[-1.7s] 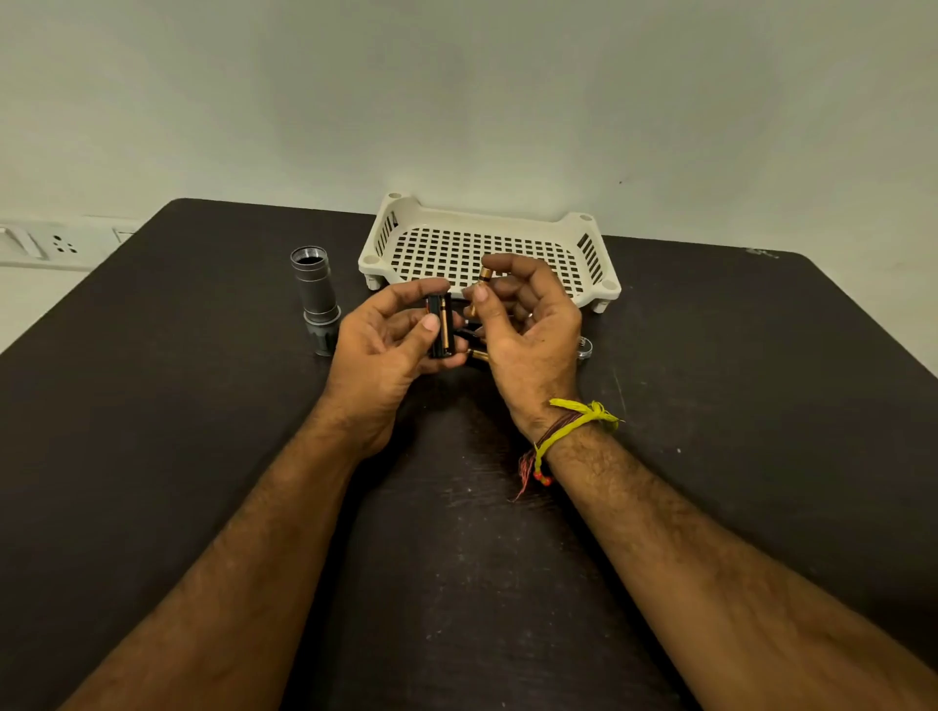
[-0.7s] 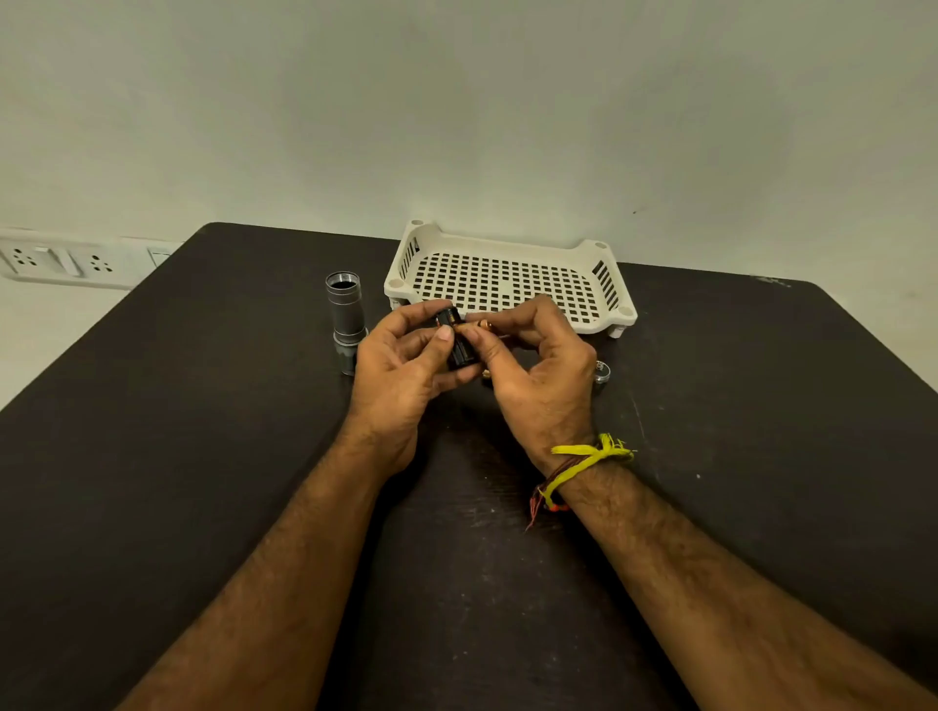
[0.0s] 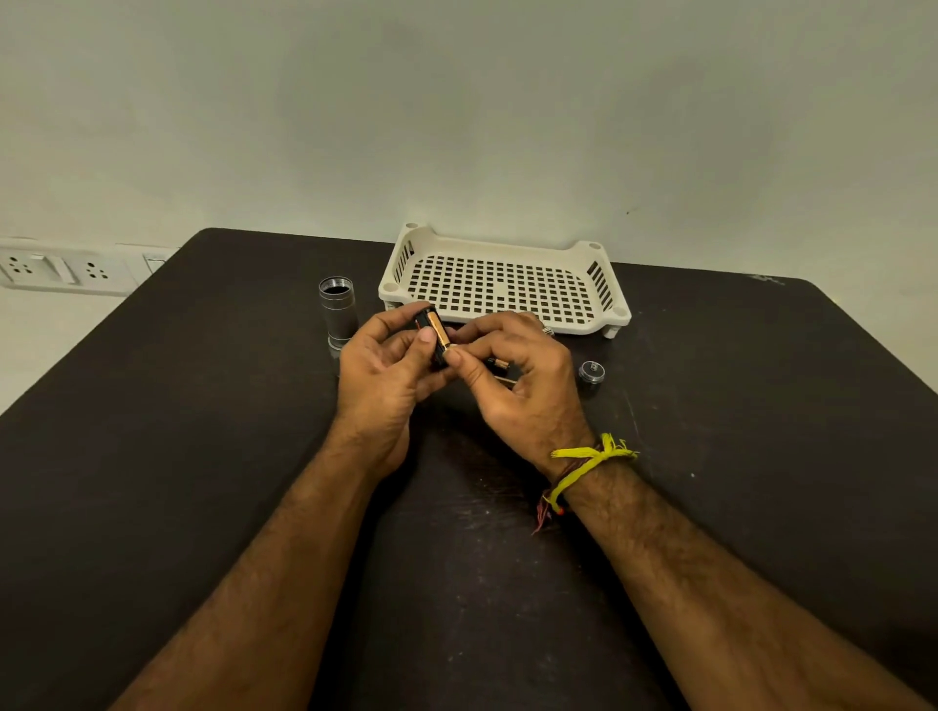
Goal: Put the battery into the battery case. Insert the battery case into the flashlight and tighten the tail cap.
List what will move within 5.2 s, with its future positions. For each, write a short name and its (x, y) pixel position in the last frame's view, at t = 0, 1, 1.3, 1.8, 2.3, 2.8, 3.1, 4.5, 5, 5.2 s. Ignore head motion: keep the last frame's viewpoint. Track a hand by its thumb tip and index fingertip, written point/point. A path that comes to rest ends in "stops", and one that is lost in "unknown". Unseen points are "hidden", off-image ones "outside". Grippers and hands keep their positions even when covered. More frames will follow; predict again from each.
black and copper battery: (438, 328) (447, 342) hidden hidden hidden hidden hidden (497, 335) (485, 334) (484, 330)
black battery case: (432, 336) (451, 332) (453, 335) (472, 336) (474, 334) (488, 341) (507, 329) (504, 340) (491, 336) (491, 333)
silver flashlight: (340, 315) (340, 315) (340, 315) (340, 315) (340, 315) (340, 315) (340, 315) (432, 340) (431, 346) (434, 348)
left hand: (433, 332)/(428, 305) (469, 356)/(452, 311) (473, 359)/(462, 313) (477, 354)/(463, 318) (485, 358)/(481, 321) (455, 349)/(462, 314) (488, 365)/(483, 313) (447, 357)/(445, 316) (450, 363)/(450, 311) (455, 365)/(451, 315)
right hand: (456, 351)/(459, 351) (528, 326)/(515, 322) (529, 344)/(515, 339) (523, 349)/(514, 339) (487, 354)/(495, 320) (483, 355)/(498, 317) (499, 344)/(513, 323) (494, 348)/(499, 317) (492, 349)/(512, 308) (486, 347)/(541, 305)

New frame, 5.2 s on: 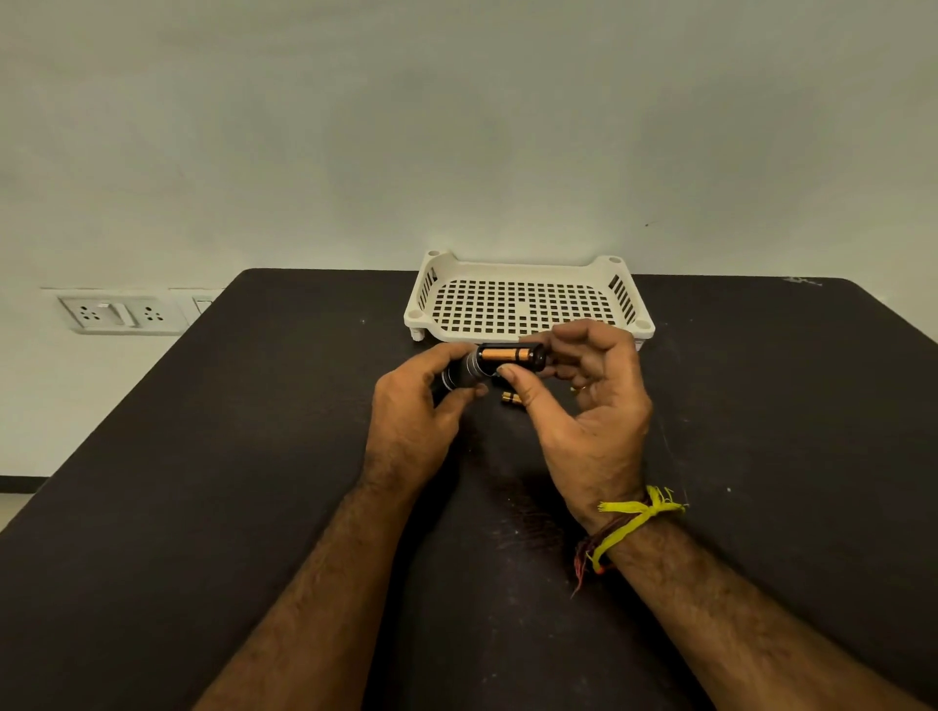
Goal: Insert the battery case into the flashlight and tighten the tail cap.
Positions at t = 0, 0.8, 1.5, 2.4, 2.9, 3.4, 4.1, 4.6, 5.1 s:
black battery case: (511, 356) (480, 359) (484, 361) hidden hidden hidden hidden hidden hidden
silver flashlight: (459, 372) (468, 369) (468, 370) (474, 374) (473, 372) (455, 374) (453, 350) stops
silver tail cap: hidden hidden (616, 390) (551, 348) (530, 352) (516, 364) stops
left hand: (480, 387)/(473, 339) (485, 389)/(478, 344) (486, 389)/(480, 339) (490, 396)/(485, 356) (490, 394)/(482, 348) (482, 396)/(452, 332) (460, 355)/(462, 330) (458, 353)/(454, 325) (456, 353)/(453, 326)
right hand: (507, 370)/(559, 326) (540, 352)/(560, 318) (603, 386)/(627, 353) (535, 357)/(552, 317) (525, 364)/(534, 328) (509, 385)/(517, 348) (507, 373)/(521, 339) (499, 381)/(512, 350) (497, 377)/(513, 347)

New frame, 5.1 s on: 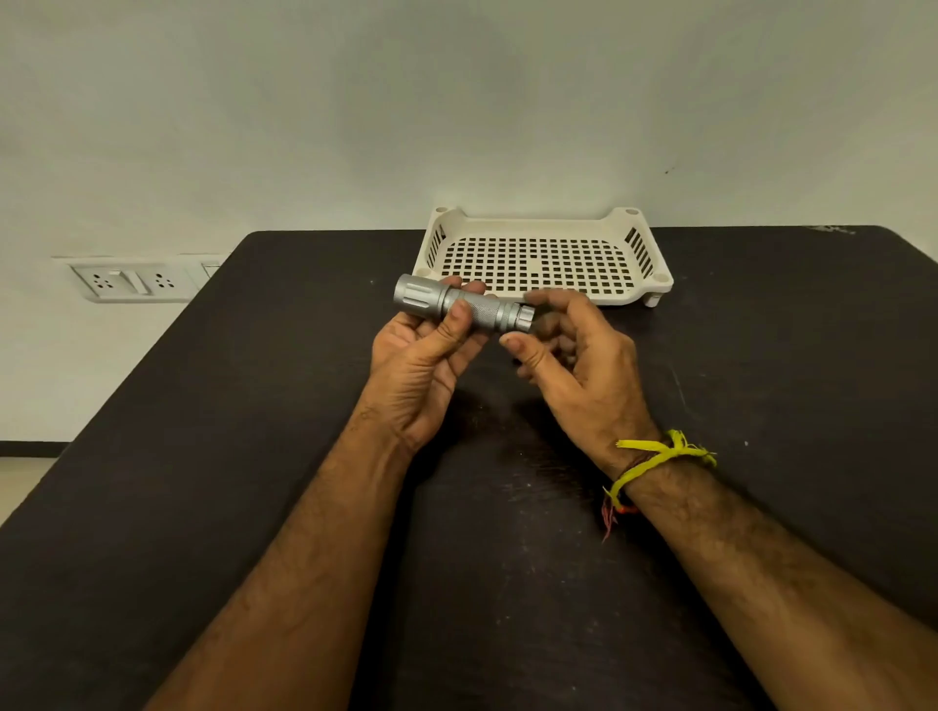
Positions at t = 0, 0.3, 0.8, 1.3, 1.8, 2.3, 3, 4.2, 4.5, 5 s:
silver flashlight: (459, 305) (459, 303) (459, 303) (456, 302) (457, 303) (455, 302) (455, 302) (529, 332) (469, 307) (461, 302)
silver tail cap: (523, 317) (524, 317) (524, 319) (521, 315) (521, 317) (518, 316) (517, 318) (549, 284) (444, 262) (436, 250)
left hand: (466, 307)/(462, 280) (466, 306)/(465, 281) (465, 304)/(463, 283) (464, 306)/(463, 280) (464, 306)/(462, 279) (465, 306)/(465, 280) (465, 306)/(463, 280) (541, 363)/(529, 324) (463, 298)/(487, 306) (482, 309)/(470, 302)
right hand: (508, 331)/(524, 300) (510, 328)/(520, 310) (508, 332)/(520, 311) (514, 324)/(527, 301) (514, 322)/(520, 324) (513, 325)/(525, 312) (503, 330)/(516, 315) (584, 283)/(573, 270) (578, 286)/(566, 278) (549, 306)/(542, 299)

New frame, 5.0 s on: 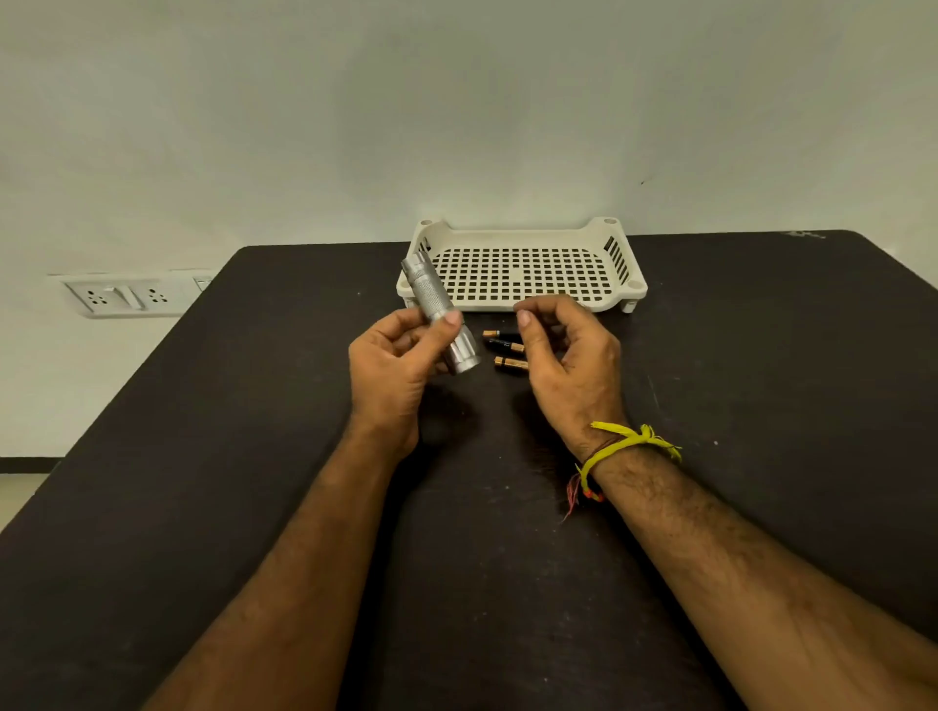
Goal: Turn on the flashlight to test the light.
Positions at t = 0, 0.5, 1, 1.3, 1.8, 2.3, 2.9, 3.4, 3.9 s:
silver flashlight: (440, 312) (498, 337) (535, 326) (537, 329) (538, 330) (534, 334) (529, 335) (548, 325) (556, 317)
silver tail cap: (415, 264) (543, 304) (587, 306) (590, 310) (591, 313) (586, 314) (582, 314) hidden hidden
left hand: (460, 319)/(449, 312) (513, 356)/(486, 314) (332, 303)/(391, 281) (331, 305)/(396, 281) (337, 306)/(399, 278) (355, 306)/(407, 275) (362, 298)/(411, 272) (345, 303)/(404, 275) (340, 306)/(379, 266)
right hand: (525, 315)/(518, 308) (518, 319)/(555, 295) (564, 297)/(595, 306) (569, 299)/(597, 309) (570, 299)/(594, 310) (564, 302)/(589, 312) (560, 304)/(581, 315) (577, 299)/(592, 310) (591, 300)/(601, 312)

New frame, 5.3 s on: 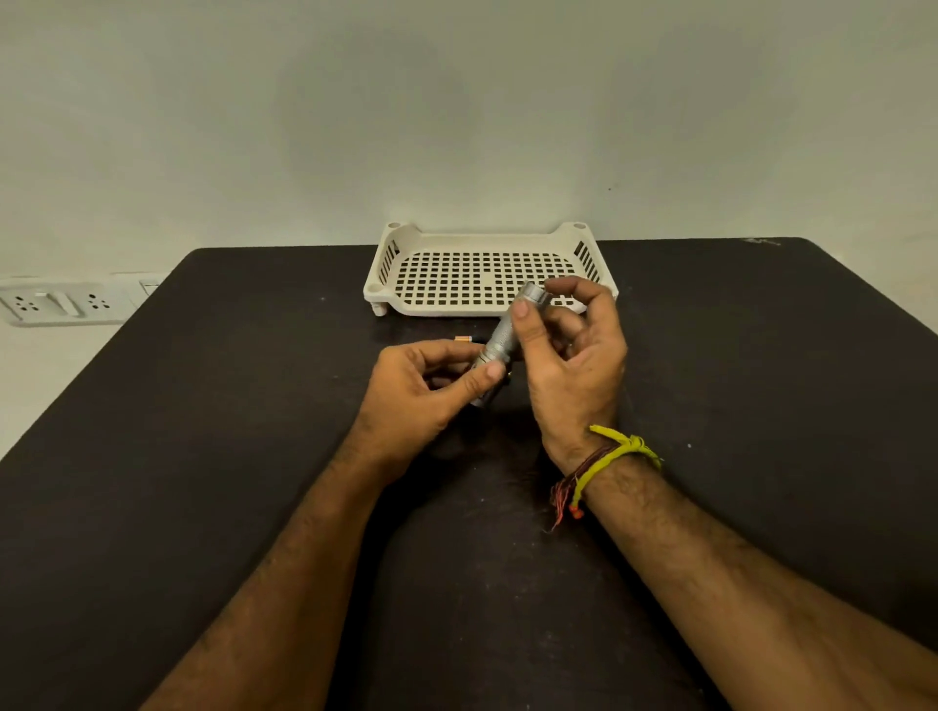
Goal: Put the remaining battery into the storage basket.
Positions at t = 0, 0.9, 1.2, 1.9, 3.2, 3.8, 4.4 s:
silver flashlight: (506, 340) (289, 288) (286, 269) (272, 279) stops
silver tail cap: (535, 295) (261, 251) (274, 233) (256, 240) stops
black and copper battery: (486, 373) (486, 373) (486, 373) (486, 373) (425, 338) (431, 279) hidden
black and copper battery: (471, 339) (471, 339) (471, 339) (471, 339) (487, 342) (530, 265) hidden
black and copper battery: (479, 352) (479, 352) (479, 352) (479, 352) (471, 358) (516, 279) hidden
left hand: (499, 371)/(498, 351) (325, 301)/(286, 288) (312, 286)/(276, 268) (333, 312)/(302, 298) (418, 341)/(418, 313) (437, 267)/(406, 232) (437, 267)/(402, 231)
right hand: (518, 303)/(549, 289) (497, 325)/(506, 316) (501, 320)/(508, 312) (535, 313)/(529, 303) (472, 353)/(479, 341) (514, 279)/(525, 275) (510, 265)/(530, 240)

